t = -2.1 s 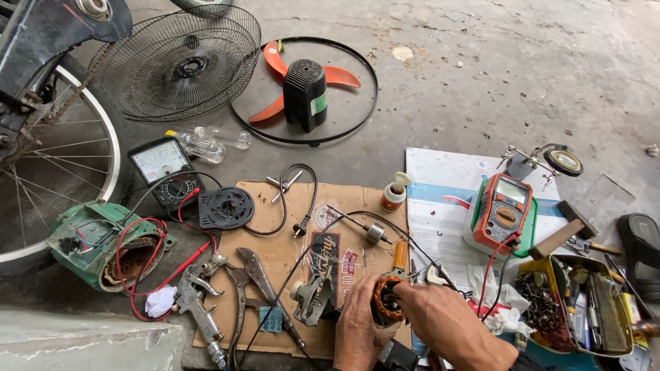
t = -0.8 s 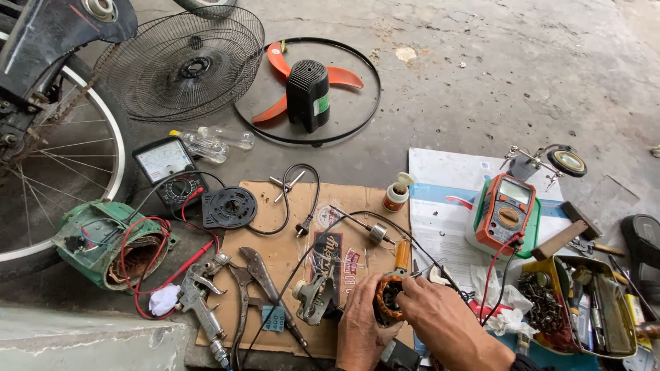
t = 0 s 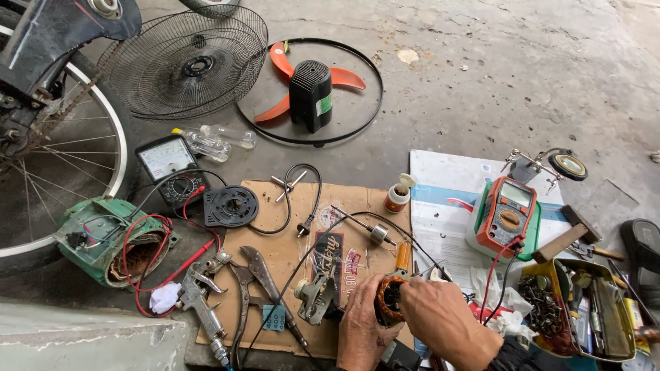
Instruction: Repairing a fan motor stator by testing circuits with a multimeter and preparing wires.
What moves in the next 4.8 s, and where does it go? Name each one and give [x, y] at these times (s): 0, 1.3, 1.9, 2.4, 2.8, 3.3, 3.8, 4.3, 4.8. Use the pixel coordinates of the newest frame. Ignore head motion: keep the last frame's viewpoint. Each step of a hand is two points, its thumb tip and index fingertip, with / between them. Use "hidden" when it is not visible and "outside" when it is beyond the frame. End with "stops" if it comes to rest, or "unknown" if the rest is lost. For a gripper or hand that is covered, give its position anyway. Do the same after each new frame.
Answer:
right hand: [405, 305]/[415, 306] [409, 310]/[409, 305] [412, 299]/[421, 311] [414, 302]/[427, 312] [413, 301]/[424, 311] [413, 305]/[420, 298] [416, 308]/[418, 304] [418, 302]/[428, 313] [424, 307]/[434, 318]

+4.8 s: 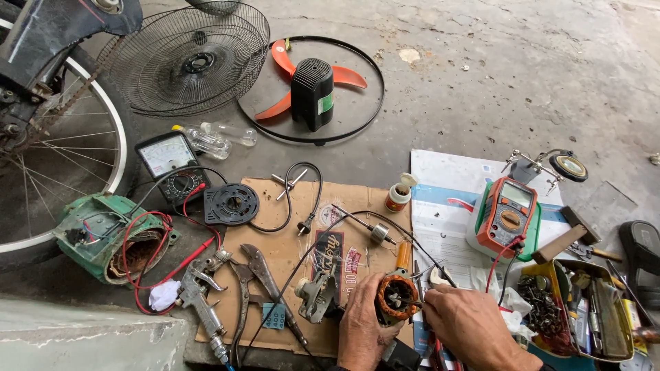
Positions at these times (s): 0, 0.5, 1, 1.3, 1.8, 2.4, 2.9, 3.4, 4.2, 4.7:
metal tweezers: [415, 303] [413, 303] [413, 302] [413, 301] [420, 300] [413, 301] hidden hidden hidden [440, 301]
small soiled tissue wad: hidden [396, 301] [394, 303] [394, 301] [394, 296] [395, 296] [397, 299] [398, 295] [397, 299] [419, 285]
right hand: [425, 309]/[436, 320] [420, 310]/[431, 315] [417, 307]/[426, 311] [421, 304]/[429, 314] [433, 307]/[436, 316] [417, 307]/[429, 314] [413, 304]/[425, 304] [418, 307]/[425, 305] [419, 303]/[423, 311] [456, 313]/[460, 324]

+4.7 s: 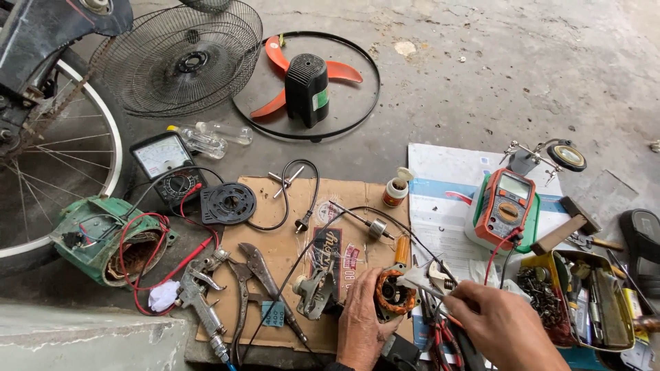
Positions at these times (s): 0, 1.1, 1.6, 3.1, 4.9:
copper-wound fan motor stator: [395, 293] [409, 315] [405, 313] [409, 323] [434, 340]
metal tweezers: [435, 294] [506, 319] [506, 324] [485, 326] hidden
white tissue piece: hidden hidden hidden [460, 300] [400, 306]
left hand: [401, 320]/[380, 270] [400, 338]/[390, 282] [396, 336]/[385, 281] [395, 350]/[395, 281] [387, 303]/[388, 291]
right hand: [451, 306]/[455, 317] [532, 341]/[517, 349] [537, 350]/[520, 354] [512, 348]/[495, 353] unknown

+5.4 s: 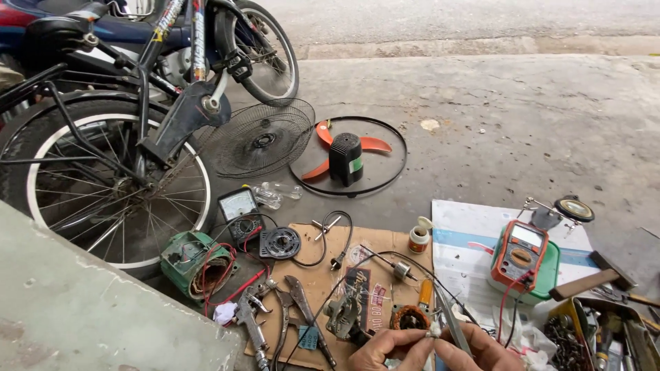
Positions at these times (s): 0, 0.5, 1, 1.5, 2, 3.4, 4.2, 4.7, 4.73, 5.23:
metal tweezers: [453, 323] [469, 323] [473, 323] [471, 341] [485, 317] [474, 335] [493, 349] [445, 337] [444, 337] [433, 339]
white tissue piece: [433, 334] [442, 350] [444, 346] [446, 347] [448, 336] [447, 355] [449, 333] [409, 324] stops
left hand: [430, 347]/[427, 339] [423, 341]/[426, 337] [435, 360]/[429, 340] [434, 348]/[431, 337] [426, 350]/[423, 337] [436, 360]/[434, 351] [438, 351]/[443, 334] [400, 326]/[411, 309] [398, 325]/[408, 309] [394, 328]/[403, 308]
right hand: [445, 347]/[440, 334] [468, 349]/[458, 342] [463, 358]/[462, 334] [464, 356]/[467, 341] [471, 346]/[468, 338] [455, 358]/[447, 344] [455, 347]/[459, 344] [460, 348]/[450, 333] [458, 354]/[449, 336] [440, 354]/[440, 337]

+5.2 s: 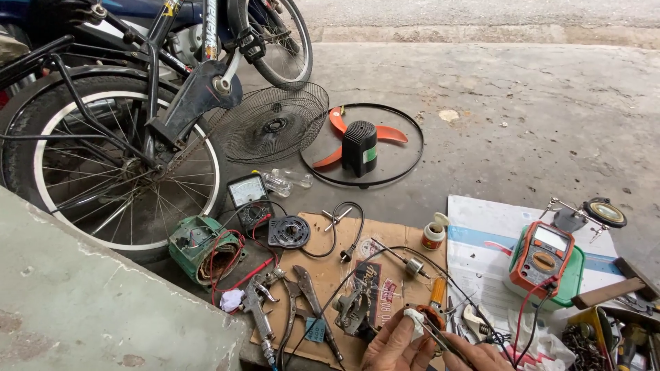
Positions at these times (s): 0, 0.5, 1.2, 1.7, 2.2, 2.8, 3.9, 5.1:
copper-wound fan motor stator: [430, 319] [430, 319] [430, 319] [430, 319] [430, 319] [404, 309] [395, 306] [401, 313]
metal tweezers: [441, 339] [439, 341] [445, 353] [452, 356] [459, 360] hidden hidden hidden
white tissue piece: [415, 322] [416, 320] [421, 332] [429, 339] [437, 347] hidden hidden hidden
left hand: [405, 327]/[413, 307] [406, 324]/[417, 307] [418, 332]/[427, 326] unknown
right hand: [448, 355]/[449, 338] [444, 359]/[447, 340] [453, 362]/[463, 357] unknown

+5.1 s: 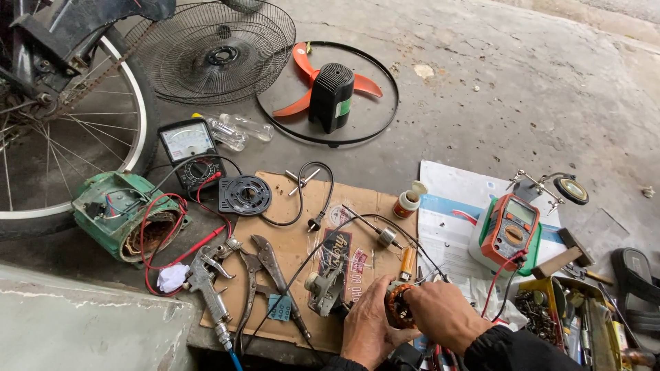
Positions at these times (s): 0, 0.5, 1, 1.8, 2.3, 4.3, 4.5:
copper-wound fan motor stator: [399, 304] [398, 301] [397, 303] [409, 302] [412, 314] [398, 313] [408, 324]
metal tweezers: hidden hidden hidden [456, 291] outside hidden hidden
left hand: [417, 337]/[393, 277] [410, 336]/[392, 275] [415, 339]/[392, 276] [417, 331]/[395, 273] [417, 341]/[389, 279] [394, 320]/[377, 289] [421, 344]/[381, 289]
right hand: [415, 309]/[415, 307] [418, 316]/[410, 302] [411, 305]/[413, 304] [481, 300]/[487, 312] outside unknown

